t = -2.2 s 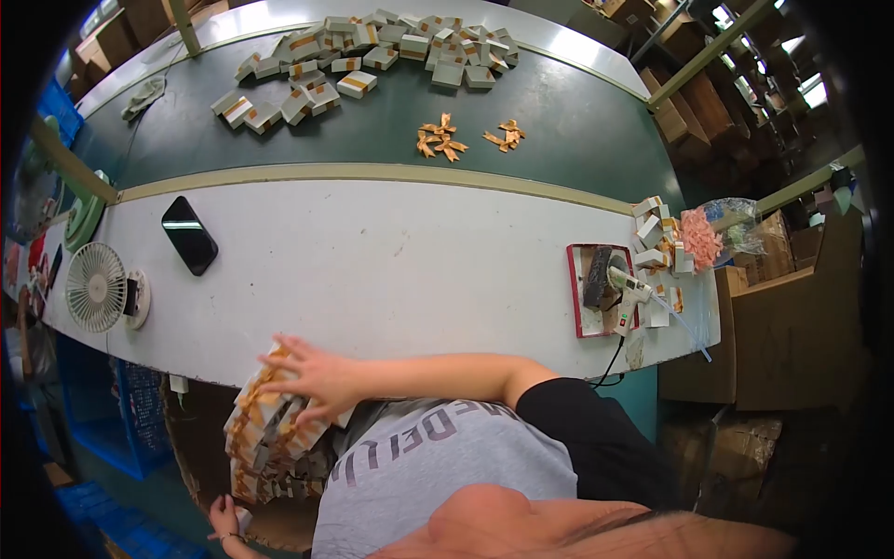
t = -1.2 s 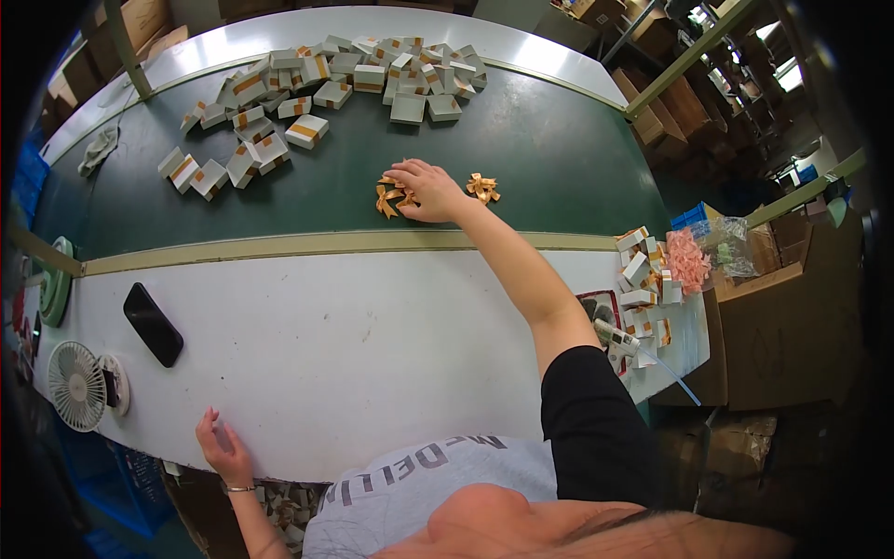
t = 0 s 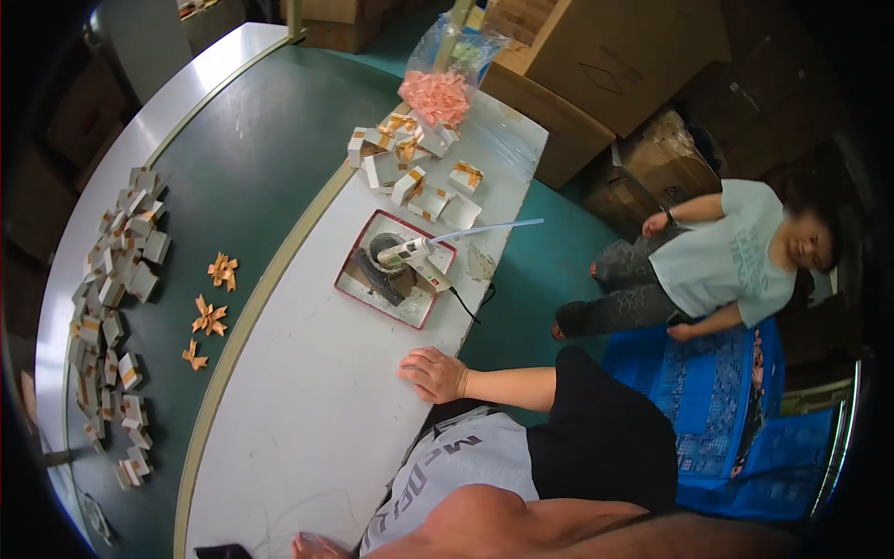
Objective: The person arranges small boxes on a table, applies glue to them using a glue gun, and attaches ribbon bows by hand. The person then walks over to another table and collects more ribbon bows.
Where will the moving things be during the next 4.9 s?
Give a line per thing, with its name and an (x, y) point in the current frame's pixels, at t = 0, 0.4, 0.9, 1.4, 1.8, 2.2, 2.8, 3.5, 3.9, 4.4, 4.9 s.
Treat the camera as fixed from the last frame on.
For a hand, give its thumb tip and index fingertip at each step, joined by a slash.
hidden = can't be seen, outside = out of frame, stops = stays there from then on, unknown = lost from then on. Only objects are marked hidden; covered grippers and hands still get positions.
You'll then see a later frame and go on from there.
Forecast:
left hand: (322, 534)/(301, 533) (332, 494)/(303, 488) (322, 391)/(290, 372) (281, 352)/(249, 338) (356, 222)/(327, 210) (659, 145)/(659, 131) (792, 166)/(796, 172) (814, 237)/(817, 241) (819, 280)/(822, 283) (822, 320)/(823, 324) (812, 369)/(810, 375)
right hand: (418, 386)/(401, 372) (454, 399)/(432, 390) (531, 346)/(521, 346) (573, 331)/(569, 330) (575, 309)/(570, 306) (688, 295)/(686, 291) (761, 265)/(762, 263) (778, 274)/(779, 273) (786, 304)/(786, 305) (793, 334)/(793, 334) (789, 380)/(789, 380)

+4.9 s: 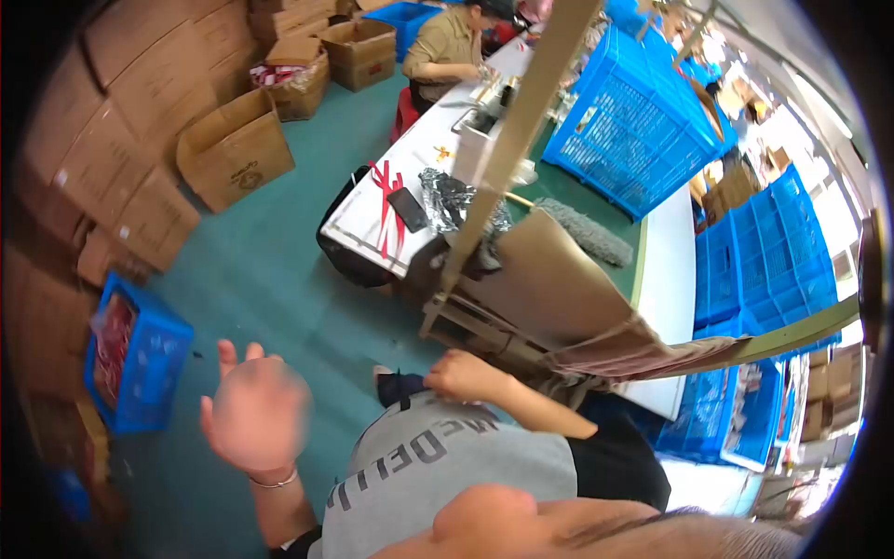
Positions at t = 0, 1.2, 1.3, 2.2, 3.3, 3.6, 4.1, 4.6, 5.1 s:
heap of gold ribbon bows: hidden hidden hidden hidden (538, 67) (527, 60) stops
left hand: (200, 400)/(225, 338) (301, 22)/(299, 25) (315, 15)/(313, 18) (469, 13)/(476, 12) (535, 66)/(546, 64) (535, 66)/(548, 64) (512, 54)/(523, 52) (518, 48)/(520, 50) (516, 48)/(516, 50)
right hand: (438, 384)/(435, 379) (334, 50)/(337, 50) (345, 39)/(346, 40) (503, 45)/(510, 48) (531, 72)/(538, 71) (517, 62)/(524, 63) (505, 56)/(513, 56) (515, 56)/(519, 56) (507, 47)/(514, 48)

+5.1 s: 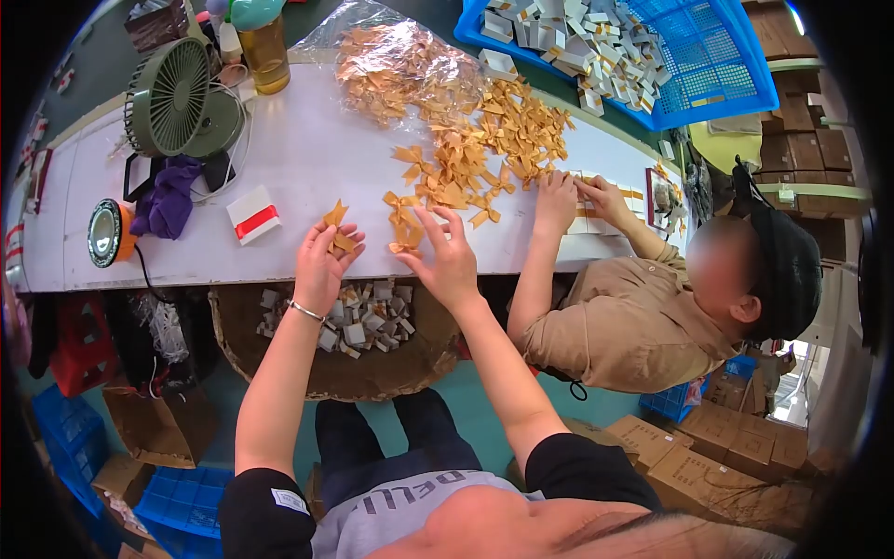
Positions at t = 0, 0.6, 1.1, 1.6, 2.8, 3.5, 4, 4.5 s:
handful of gold ribbon bows: (338, 229) (348, 217) (314, 199) (325, 192) (357, 221) (366, 232) (387, 217) (357, 198)
left hand: (330, 226)/(337, 221) (329, 209)/(354, 203) (339, 219)/(326, 197) (333, 193)/(327, 188) (335, 200)/(363, 187) (343, 211)/(373, 197) (357, 192)/(391, 181) (346, 191)/(368, 176)
right hand: (411, 245)/(419, 214) (359, 236)/(357, 219) (391, 228)/(398, 210) (448, 199)/(450, 195) (461, 187)/(463, 186) (455, 169)/(464, 171) (429, 198)/(435, 191) (359, 207)/(368, 190)

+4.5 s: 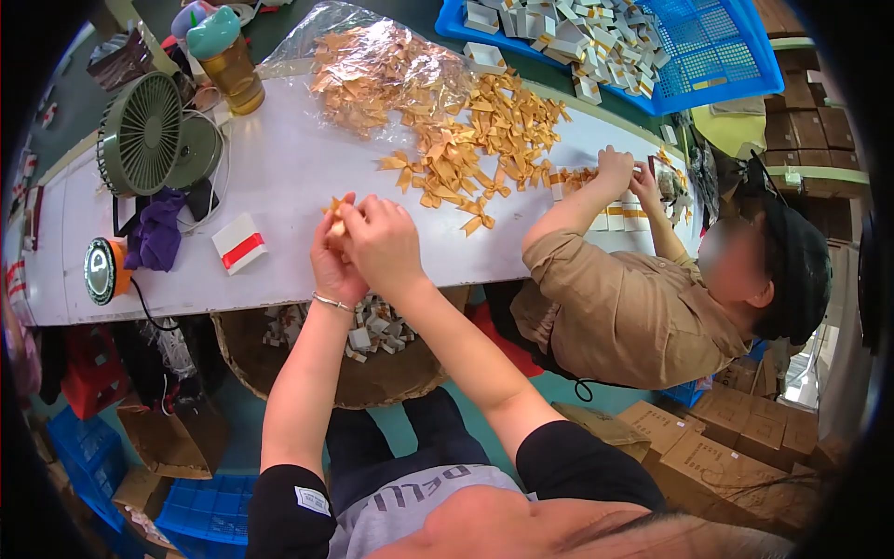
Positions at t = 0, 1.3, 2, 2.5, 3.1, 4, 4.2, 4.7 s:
handful of gold ribbon bows: (339, 219) (370, 226) (338, 231) (342, 236) (359, 237) (597, 471) (639, 481) (702, 431)
left hand: (329, 212)/(350, 194) (338, 209)/(365, 187) (304, 219)/(327, 194) (306, 222)/(331, 198) (322, 222)/(352, 195) (599, 459)/(620, 447) (644, 469)/(652, 464) (707, 420)/(706, 422)
right hand: (342, 230)/(350, 211) (445, 183)/(444, 187) (455, 168)/(465, 151) (474, 158)/(477, 155) (451, 191)/(446, 186) (583, 489)/(600, 479) (625, 499)/(637, 490) (694, 444)/(701, 438)

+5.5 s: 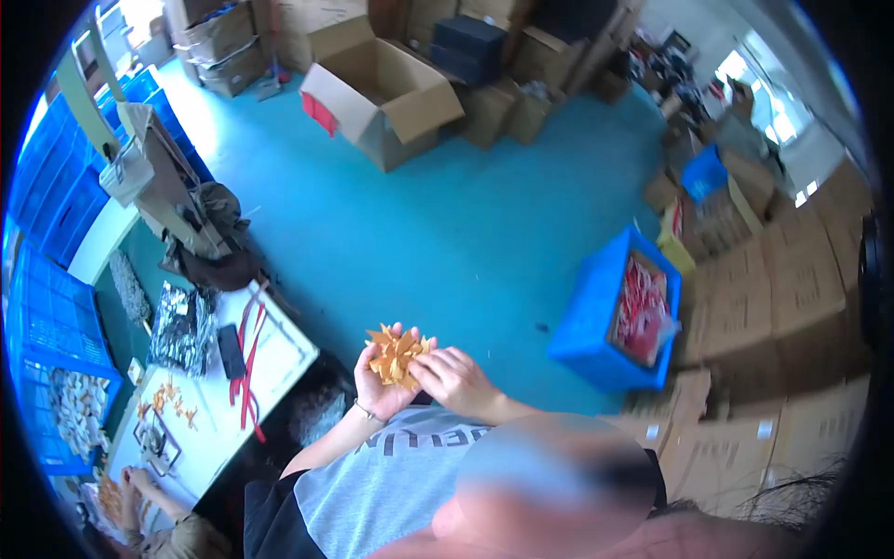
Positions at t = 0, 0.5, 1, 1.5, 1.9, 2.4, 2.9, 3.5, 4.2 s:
handful of gold ribbon bows: (397, 356) (327, 98) (240, 52) (206, 31) (179, 32) (153, 39) (115, 67) (87, 93) (75, 122)
left hand: (374, 341)/(397, 327) (312, 97)/(326, 90) (230, 56)/(236, 51) (201, 33)/(205, 30) (173, 35)/(177, 32) (150, 41)/(153, 38) (112, 71)/(113, 69) (85, 98)/(86, 96) (73, 123)/(75, 121)
right hand: (426, 381)/(414, 364) (340, 102)/(335, 97) (251, 49)/(248, 46) (213, 29)/(212, 27) (184, 30)/(183, 28) (158, 37)/(157, 36) (119, 64)/(118, 64) (91, 89)/(90, 88) (81, 109)/(81, 108)

